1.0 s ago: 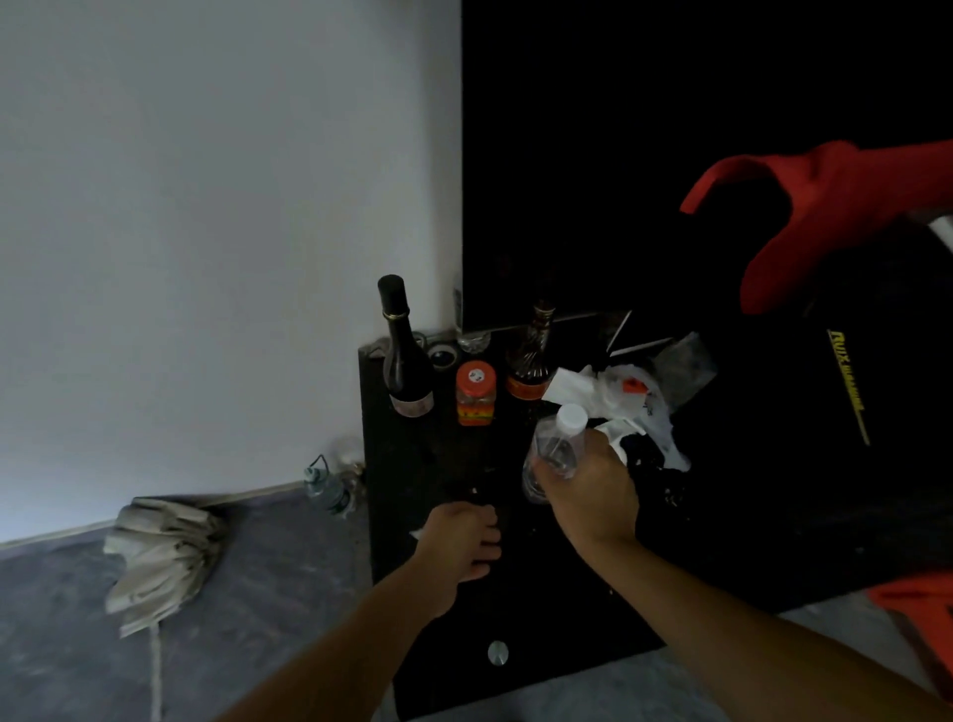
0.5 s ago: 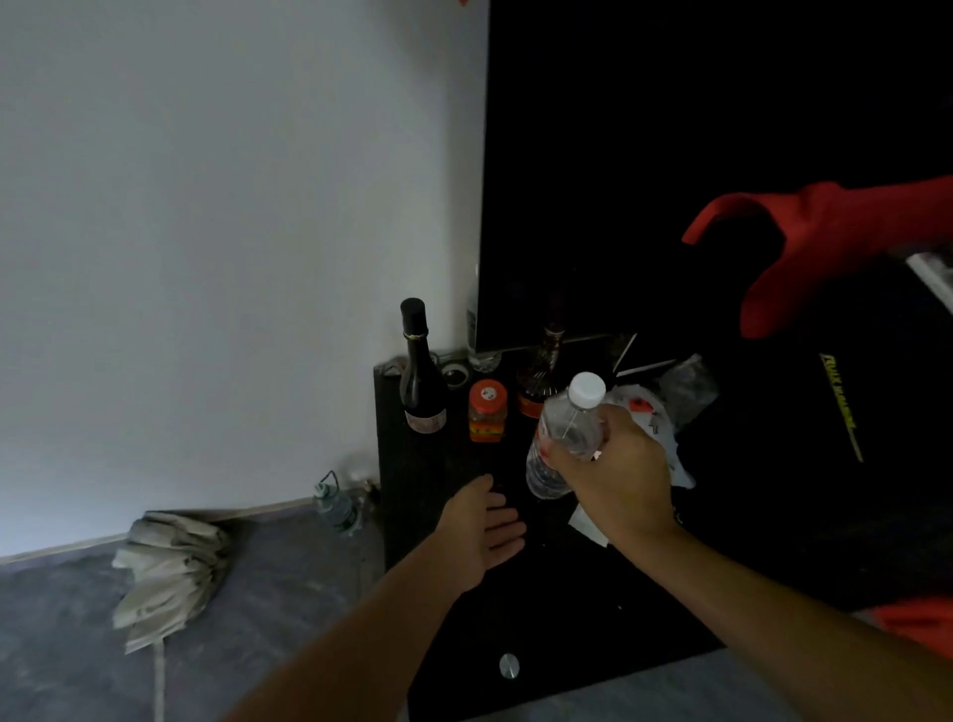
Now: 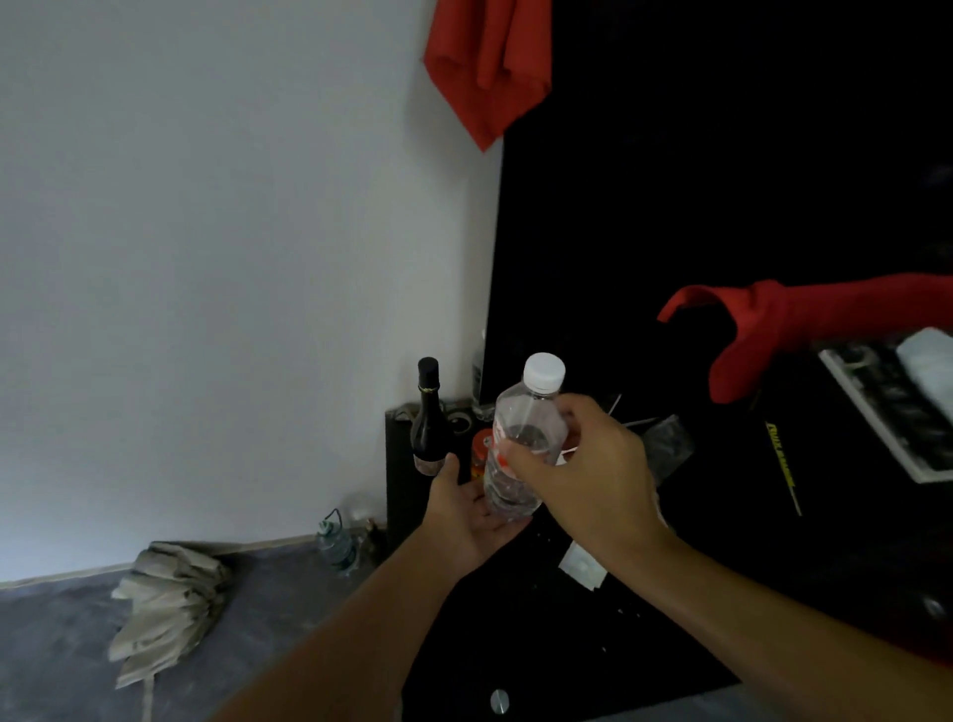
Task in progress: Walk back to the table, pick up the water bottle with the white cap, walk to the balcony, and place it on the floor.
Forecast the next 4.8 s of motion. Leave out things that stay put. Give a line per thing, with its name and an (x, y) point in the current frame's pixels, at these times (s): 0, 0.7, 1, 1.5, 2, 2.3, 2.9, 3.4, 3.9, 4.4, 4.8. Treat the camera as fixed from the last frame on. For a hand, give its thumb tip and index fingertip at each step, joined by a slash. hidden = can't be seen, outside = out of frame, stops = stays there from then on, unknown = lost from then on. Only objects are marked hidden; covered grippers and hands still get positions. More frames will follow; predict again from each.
clear water bottle with white cap: (524, 439) (347, 486) (61, 633) hidden hidden hidden hidden hidden hidden hidden hidden
left hand: (458, 450)/(511, 476) (288, 515)/(370, 525) (18, 658)/(163, 627) outside unknown
right hand: (504, 440)/(538, 413) (292, 522)/(335, 469) outside unknown

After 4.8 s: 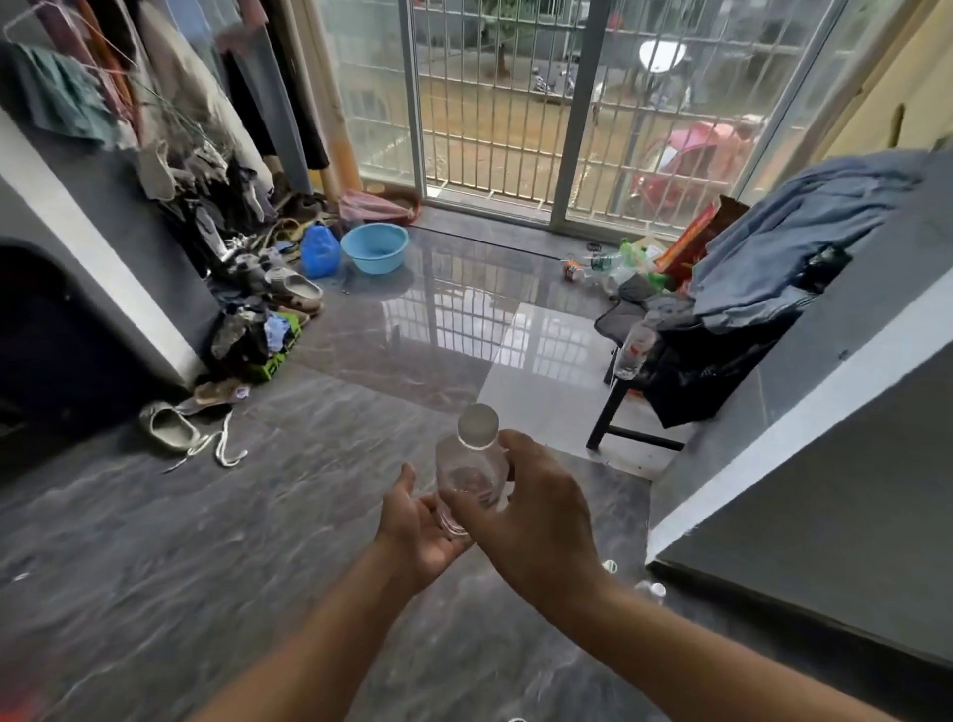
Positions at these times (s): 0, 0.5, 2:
clear water bottle with white cap: (471, 470) (450, 446) (496, 529)
left hand: (415, 462)/(480, 485) (414, 435)/(460, 450) (482, 504)/(488, 529)
right hand: (440, 487)/(478, 443) (422, 447)/(455, 416) (485, 532)/(504, 525)

